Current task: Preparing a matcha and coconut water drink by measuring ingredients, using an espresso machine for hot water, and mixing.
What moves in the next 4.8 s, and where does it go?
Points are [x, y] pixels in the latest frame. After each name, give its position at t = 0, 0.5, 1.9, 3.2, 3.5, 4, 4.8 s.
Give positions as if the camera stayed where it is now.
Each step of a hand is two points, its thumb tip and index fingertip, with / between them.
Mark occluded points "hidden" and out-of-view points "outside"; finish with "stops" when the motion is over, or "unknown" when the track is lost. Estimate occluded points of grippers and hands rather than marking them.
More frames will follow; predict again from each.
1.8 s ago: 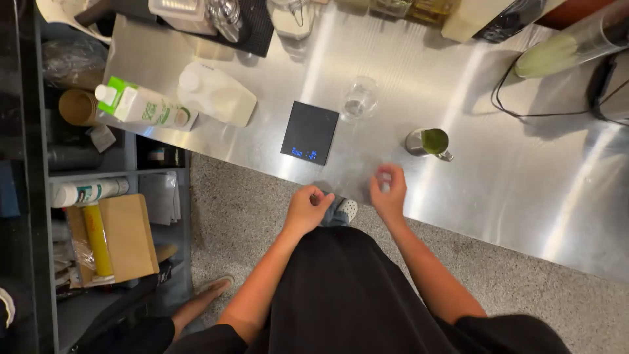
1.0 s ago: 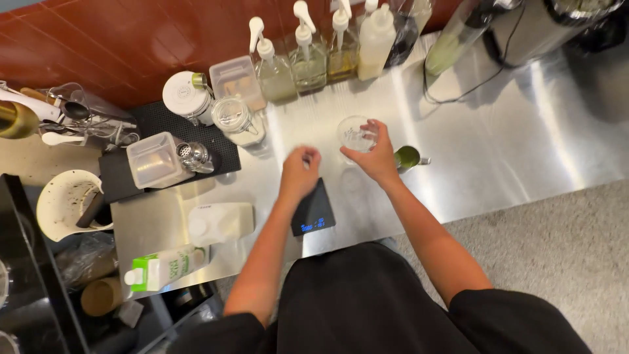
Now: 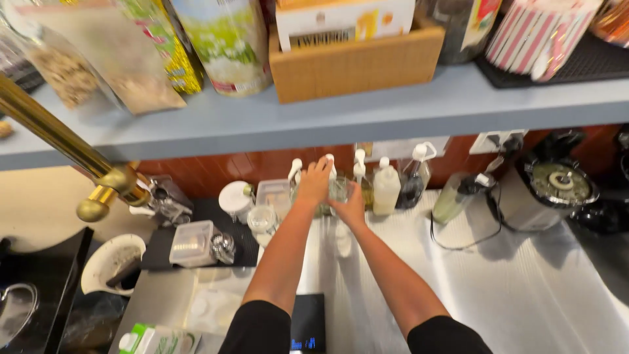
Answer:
clear plastic cup: [338, 190] [337, 189] [365, 351] outside outside outside outside
left hand: [324, 196]/[329, 163] [324, 185]/[331, 166] outside/[333, 320] outside/[329, 333] outside/[330, 333] outside/[329, 333] outside/[333, 336]
right hand: [325, 199]/[349, 181] [323, 198]/[345, 180] outside/[368, 312] outside/[352, 321] outside/[351, 321] outside/[352, 321] outside/[359, 325]

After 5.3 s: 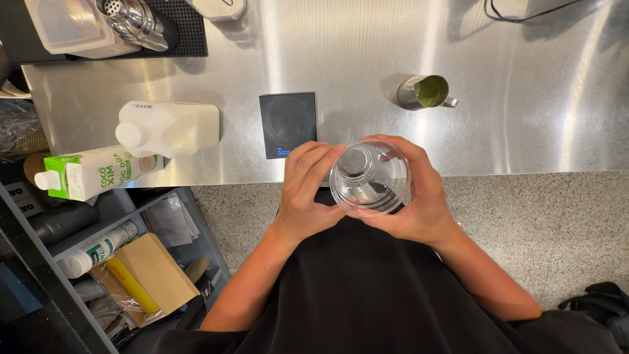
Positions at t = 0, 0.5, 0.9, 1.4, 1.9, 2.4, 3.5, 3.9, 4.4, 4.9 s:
clear plastic cup: [369, 177] [367, 169] [368, 172] [355, 170] [335, 182] [345, 182] [351, 175] [349, 176] [365, 178] [431, 217]
left hand: [364, 195]/[341, 150] [360, 200]/[341, 144] [358, 202]/[339, 148] [331, 196]/[311, 142] [299, 183]/[279, 150] [336, 172]/[318, 143] [286, 179]/[269, 160] [277, 167]/[270, 160] [299, 163]/[293, 160] [385, 205]/[376, 199]
right hand: [352, 212]/[382, 137] [355, 207]/[380, 132] [352, 211]/[379, 135] [342, 203]/[370, 134] [324, 220]/[344, 143] [324, 218]/[342, 149] [337, 209]/[362, 137] [336, 208]/[360, 138] [345, 209]/[387, 138] [403, 237]/[460, 205]

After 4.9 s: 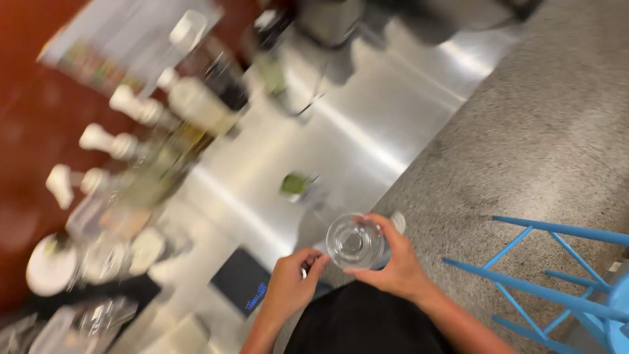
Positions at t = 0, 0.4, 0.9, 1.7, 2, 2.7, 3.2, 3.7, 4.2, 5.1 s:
clear plastic cup: [355, 242] [546, 155] outside outside outside outside [598, 4] [452, 172] [321, 337] outside
left hand: [327, 259]/[323, 258] [488, 178]/[476, 181] outside outside outside outside [597, 60]/[601, 67] [474, 182]/[476, 181] [380, 290]/[372, 285] outside
right hand: [350, 271]/[364, 217] [534, 177]/[555, 135] outside outside outside outside outside/[577, 5] [469, 165]/[432, 176] [339, 331]/[301, 342] outside

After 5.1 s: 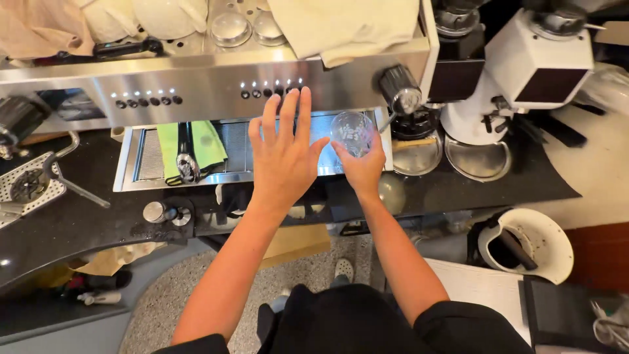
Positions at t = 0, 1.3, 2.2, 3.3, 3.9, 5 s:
clear plastic cup: [351, 133] [356, 114] [359, 118] [452, 277] outside [421, 210]
left hand: [323, 141]/[303, 95] [330, 120]/[306, 82] [326, 125]/[301, 85] [400, 282]/[392, 281] outside [354, 346]/[344, 352]
right hand: [334, 142]/[364, 122] [336, 112]/[359, 99] [338, 117]/[359, 104] [428, 284]/[478, 269] outside [403, 224]/[426, 191]

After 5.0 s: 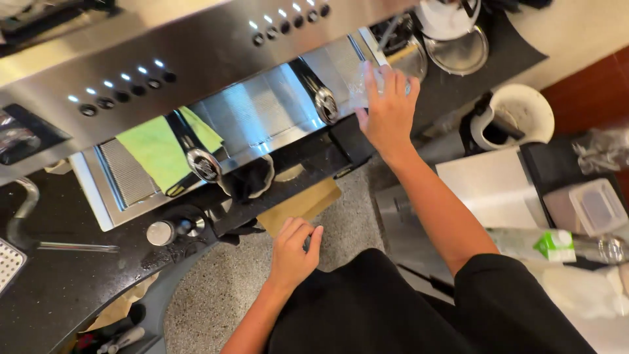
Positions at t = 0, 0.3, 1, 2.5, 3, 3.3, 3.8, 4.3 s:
clear plastic cup: [369, 88] [371, 80] [358, 90] [405, 162] [415, 170] [414, 168] [405, 172] [480, 222]
left hand: [320, 231]/[313, 238] [326, 228]/[318, 236] [337, 223]/[330, 230] [352, 211]/[345, 195] [395, 188]/[388, 151] [394, 187]/[385, 151] [382, 191]/[372, 160] [388, 219]/[392, 205]
right hand: [353, 111]/[370, 64] [362, 96]/[348, 71] [346, 113]/[357, 63] [396, 194]/[434, 134] [395, 201]/[444, 145] [394, 202]/[444, 145] [379, 202]/[440, 150] [435, 223]/[525, 209]

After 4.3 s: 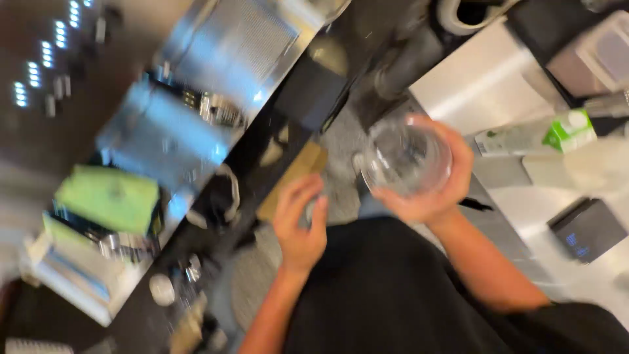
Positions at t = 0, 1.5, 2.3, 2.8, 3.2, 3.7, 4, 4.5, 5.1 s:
clear plastic cup: [403, 159] outside outside outside outside outside outside outside outside
left hand: [326, 203]/[320, 188] outside outside outside outside outside outside outside outside
right hand: [366, 182]/[434, 124] outside outside outside outside outside outside outside outside

